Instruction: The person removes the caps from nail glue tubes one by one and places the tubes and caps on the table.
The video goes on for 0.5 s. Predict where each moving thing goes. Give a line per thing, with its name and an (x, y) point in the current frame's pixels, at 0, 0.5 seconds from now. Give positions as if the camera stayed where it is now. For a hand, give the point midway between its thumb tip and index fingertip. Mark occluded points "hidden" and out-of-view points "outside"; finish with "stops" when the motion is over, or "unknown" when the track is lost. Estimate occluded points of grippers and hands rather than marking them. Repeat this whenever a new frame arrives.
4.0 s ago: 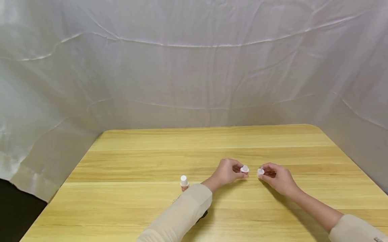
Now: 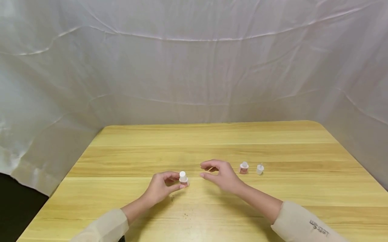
right hand: (201, 170) (193, 171)

